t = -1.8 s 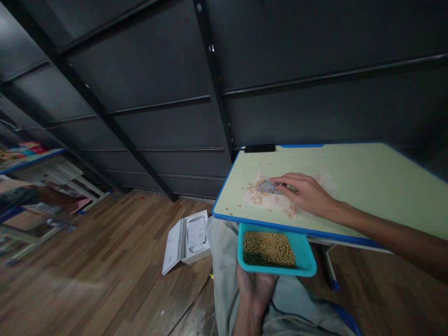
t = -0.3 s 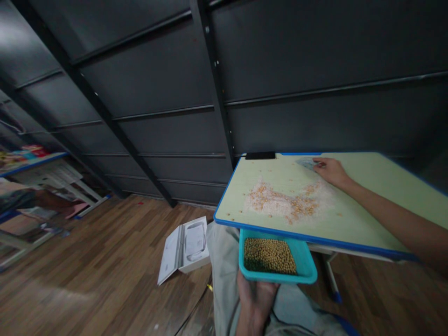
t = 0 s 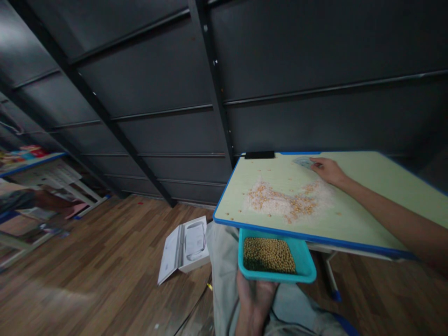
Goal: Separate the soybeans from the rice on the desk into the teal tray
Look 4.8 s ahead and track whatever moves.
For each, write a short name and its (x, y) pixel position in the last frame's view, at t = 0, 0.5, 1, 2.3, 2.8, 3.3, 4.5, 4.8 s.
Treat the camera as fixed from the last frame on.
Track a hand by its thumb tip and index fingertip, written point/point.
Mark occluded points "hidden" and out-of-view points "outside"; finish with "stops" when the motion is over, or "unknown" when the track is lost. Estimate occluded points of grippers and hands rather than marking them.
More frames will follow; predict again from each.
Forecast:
clear plastic protractor: (305, 162) (297, 167) (296, 166) (274, 183) (272, 186) (269, 193) (263, 213) (264, 214)
right hand: (310, 166)/(306, 162) (306, 168)/(300, 165) (306, 168)/(299, 160) (283, 189)/(275, 180) (280, 192)/(272, 182) (279, 195)/(268, 186) (277, 213)/(262, 207) (277, 214)/(263, 208)

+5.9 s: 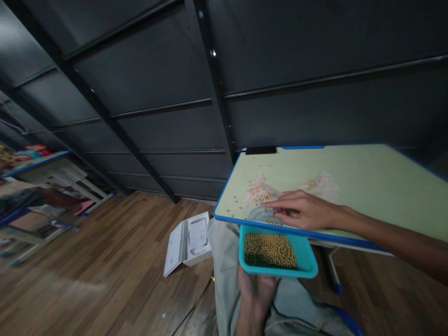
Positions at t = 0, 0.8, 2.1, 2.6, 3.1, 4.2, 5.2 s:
clear plastic protractor: (262, 216) (263, 206) (259, 215) (259, 212) (257, 212) (254, 211) (249, 213)
right hand: (278, 216)/(261, 208) (278, 208)/(262, 199) (275, 217)/(259, 208) (274, 215)/(259, 205) (274, 217)/(264, 217) (274, 219)/(262, 219) (272, 221)/(259, 221)

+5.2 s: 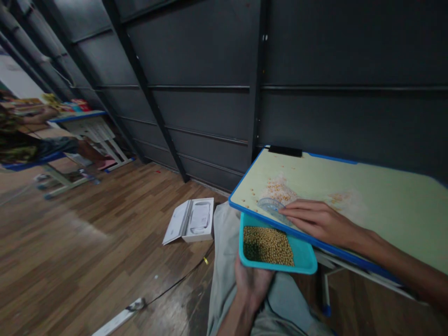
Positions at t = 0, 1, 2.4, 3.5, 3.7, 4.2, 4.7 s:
teal plastic tray: hidden (263, 238) (256, 235) (254, 234) (254, 234) (257, 236) (259, 237)
clear plastic protractor: (270, 206) (250, 204) (255, 186) (242, 201) (246, 205) (293, 177) (311, 177)
right hand: (293, 220)/(279, 216) (267, 212)/(255, 210) (262, 191)/(255, 189) (256, 202)/(247, 204) (259, 205)/(252, 208) (307, 181)/(305, 162) (320, 176)/(314, 173)

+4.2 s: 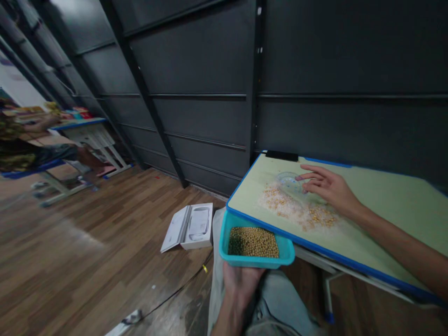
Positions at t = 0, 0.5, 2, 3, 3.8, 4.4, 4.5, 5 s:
teal plastic tray: (255, 242) (258, 243) (261, 246) stops
clear plastic protractor: (289, 182) (307, 181) (292, 209) (283, 204) (280, 210) (280, 209) (280, 211) (278, 214)
right hand: (302, 185)/(300, 167) (315, 180)/(310, 177) (302, 209)/(300, 210) (293, 205)/(285, 201) (292, 211)/(281, 203) (292, 211)/(280, 203) (292, 212)/(280, 204) (290, 216)/(278, 207)

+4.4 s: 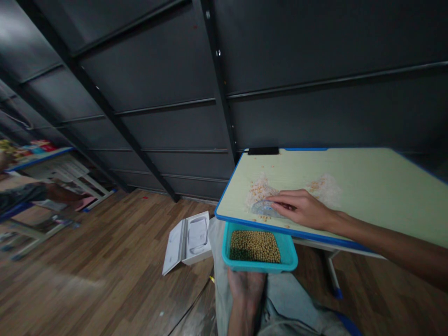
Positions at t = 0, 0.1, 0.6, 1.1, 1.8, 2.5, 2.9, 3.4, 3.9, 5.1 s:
clear plastic protractor: (265, 208) (264, 210) (263, 214) (263, 213) (263, 217) (263, 206) (268, 210) (268, 211) (267, 217) (269, 191)
right hand: (275, 207)/(264, 202) (275, 209)/(263, 203) (274, 212)/(262, 206) (273, 212)/(261, 205) (273, 215)/(262, 210) (273, 205)/(265, 200) (277, 208)/(274, 208) (278, 209)/(275, 209) (278, 215)/(273, 214) (278, 190)/(273, 189)

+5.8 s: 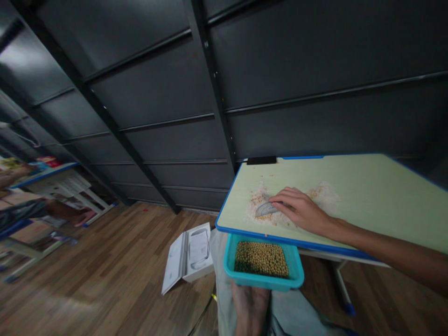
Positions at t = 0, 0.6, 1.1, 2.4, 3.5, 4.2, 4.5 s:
clear plastic protractor: (267, 209) (266, 214) (266, 217) stops
right hand: (274, 205)/(268, 204) (273, 210)/(267, 208) (274, 212)/(267, 210) (274, 215)/(263, 213) (273, 212)/(266, 209) (273, 217)/(266, 215) (273, 217)/(265, 214)

